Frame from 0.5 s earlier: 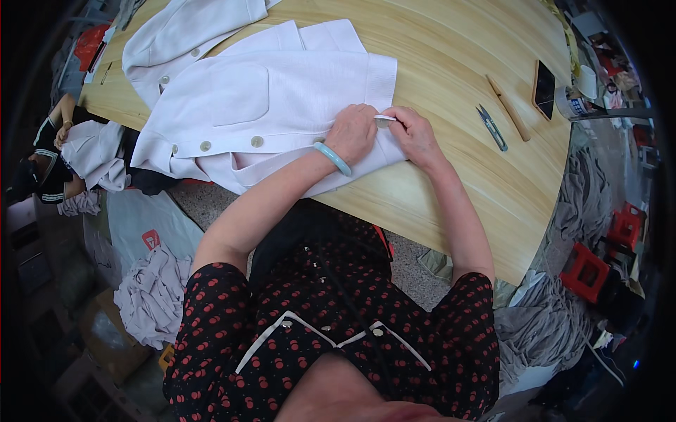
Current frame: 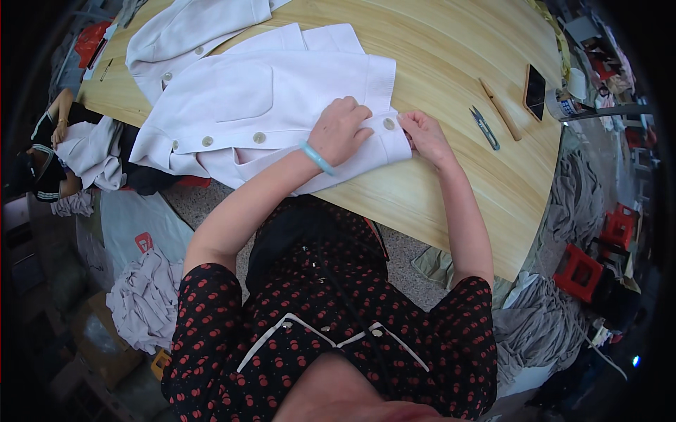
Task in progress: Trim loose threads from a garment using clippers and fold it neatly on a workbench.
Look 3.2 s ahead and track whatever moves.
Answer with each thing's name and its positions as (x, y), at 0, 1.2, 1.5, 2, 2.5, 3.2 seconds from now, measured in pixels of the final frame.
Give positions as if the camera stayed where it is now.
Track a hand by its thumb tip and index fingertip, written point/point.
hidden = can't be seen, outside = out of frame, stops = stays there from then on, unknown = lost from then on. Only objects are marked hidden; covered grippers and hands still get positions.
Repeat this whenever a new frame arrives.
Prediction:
white buttoned jacket: (280, 122) (258, 133) (259, 132) (248, 140) (262, 124) (287, 126)
left hand: (368, 131)/(366, 119) (263, 167)/(260, 164) (261, 163)/(254, 156) (200, 181)/(195, 170) (217, 149)/(216, 137) (264, 143)/(254, 136)
right hand: (397, 116)/(395, 121) (409, 95)/(402, 95) (395, 118)/(391, 107) (414, 91)/(417, 79) (405, 96)/(411, 84) (405, 103)/(406, 85)

